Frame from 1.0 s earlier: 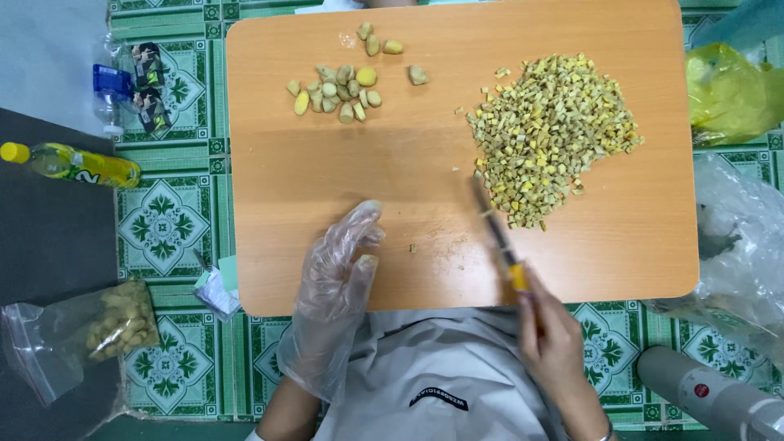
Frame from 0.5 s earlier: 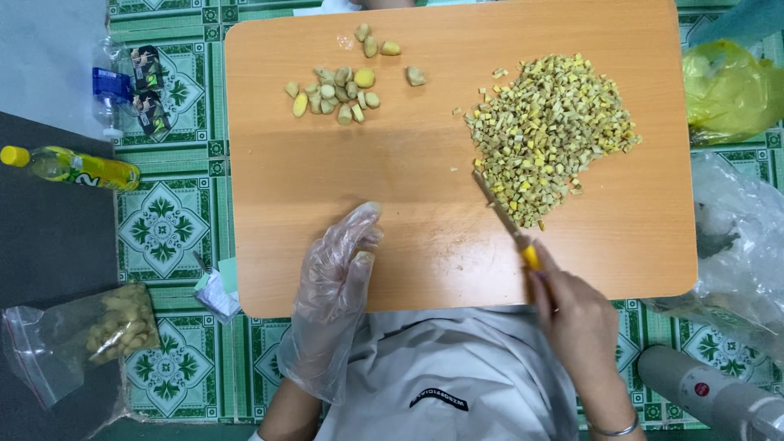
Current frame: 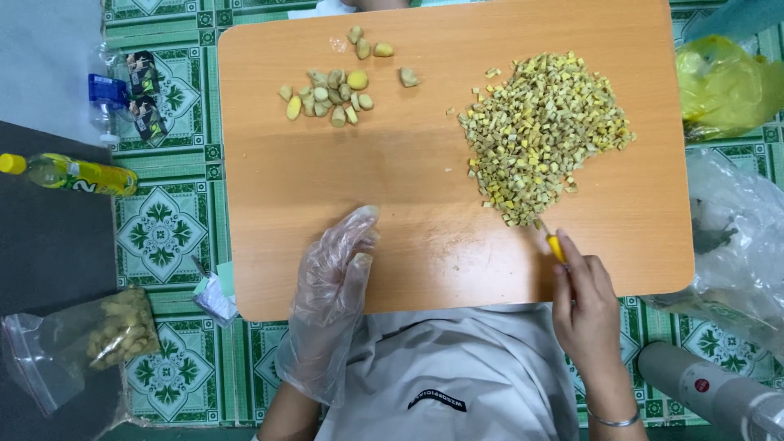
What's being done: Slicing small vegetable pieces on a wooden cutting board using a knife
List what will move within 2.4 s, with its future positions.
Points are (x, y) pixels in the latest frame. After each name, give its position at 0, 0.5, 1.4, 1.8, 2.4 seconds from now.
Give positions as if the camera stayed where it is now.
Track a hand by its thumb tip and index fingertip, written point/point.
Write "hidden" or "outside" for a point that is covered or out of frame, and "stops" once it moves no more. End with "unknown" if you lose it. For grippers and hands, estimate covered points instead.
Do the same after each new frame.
yellow-handled knife: (543, 230) (545, 196) (584, 148) (616, 146) (604, 167)
left hand: (369, 256)/(371, 217) (375, 256)/(381, 218) (381, 258)/(383, 222) (378, 260)/(382, 224) (315, 137)/(290, 99)
right hand: (558, 269)/(557, 231) (562, 234)/(559, 205) (607, 183)/(605, 170) (629, 192)/(631, 176) (616, 211)/(620, 196)

